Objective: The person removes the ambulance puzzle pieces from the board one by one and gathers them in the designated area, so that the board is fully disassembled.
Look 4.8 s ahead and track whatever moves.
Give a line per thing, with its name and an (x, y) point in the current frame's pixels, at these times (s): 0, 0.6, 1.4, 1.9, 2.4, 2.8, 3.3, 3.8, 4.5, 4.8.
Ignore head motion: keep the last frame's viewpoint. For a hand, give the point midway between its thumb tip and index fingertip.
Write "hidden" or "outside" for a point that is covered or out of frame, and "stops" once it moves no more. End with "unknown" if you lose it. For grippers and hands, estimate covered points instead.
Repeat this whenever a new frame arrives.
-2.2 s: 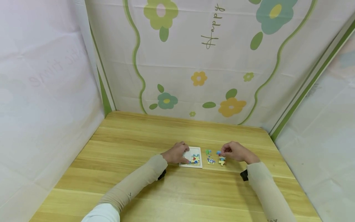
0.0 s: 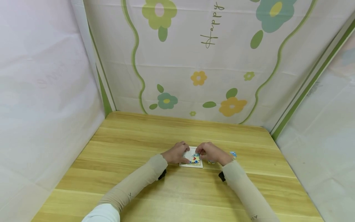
puzzle piece with ambulance rear windows: (196, 156) (196, 156) (197, 155) (196, 156) (197, 154) (207, 154) (224, 158) (236, 160) (235, 163) (235, 164)
right hand: (198, 157) (198, 158) (197, 156) (197, 156) (200, 154) (209, 154) (228, 157) (239, 160) (237, 164) (236, 162)

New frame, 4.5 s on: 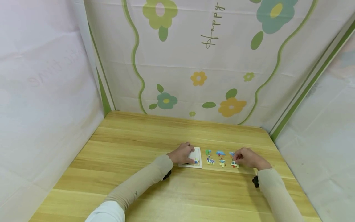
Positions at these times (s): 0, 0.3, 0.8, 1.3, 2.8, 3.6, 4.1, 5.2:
dark blue puzzle piece with ambulance bumper: hidden hidden (184, 161) (184, 161) (184, 161) (184, 161) (185, 160) (207, 164)
left hand: (195, 158) (195, 158) (192, 156) (183, 160) stops
right hand: (236, 164) (235, 162) (221, 157) (199, 159) (185, 161) (184, 159) (184, 159) (208, 162)

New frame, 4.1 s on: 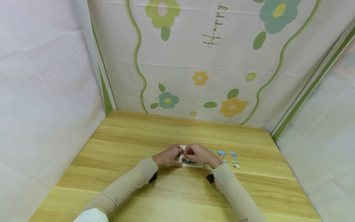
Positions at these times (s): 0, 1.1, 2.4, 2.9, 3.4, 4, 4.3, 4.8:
dark blue puzzle piece with ambulance bumper: (186, 160) (208, 164) (213, 171) stops
right hand: (185, 158) (209, 162) (214, 167) (209, 164) (195, 161) (193, 163) (193, 163) (193, 160)

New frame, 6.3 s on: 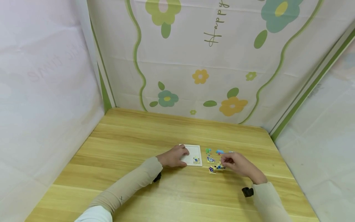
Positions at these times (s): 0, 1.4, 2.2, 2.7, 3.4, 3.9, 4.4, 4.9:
corner puzzle piece with ambulance rear wheel: (196, 160) (196, 160) (196, 160) (196, 160) (196, 160) (197, 160) (200, 160) (215, 163)
right hand: (224, 166) (224, 168) (199, 160) (197, 161) (197, 160) (198, 159) (201, 159) (217, 161)

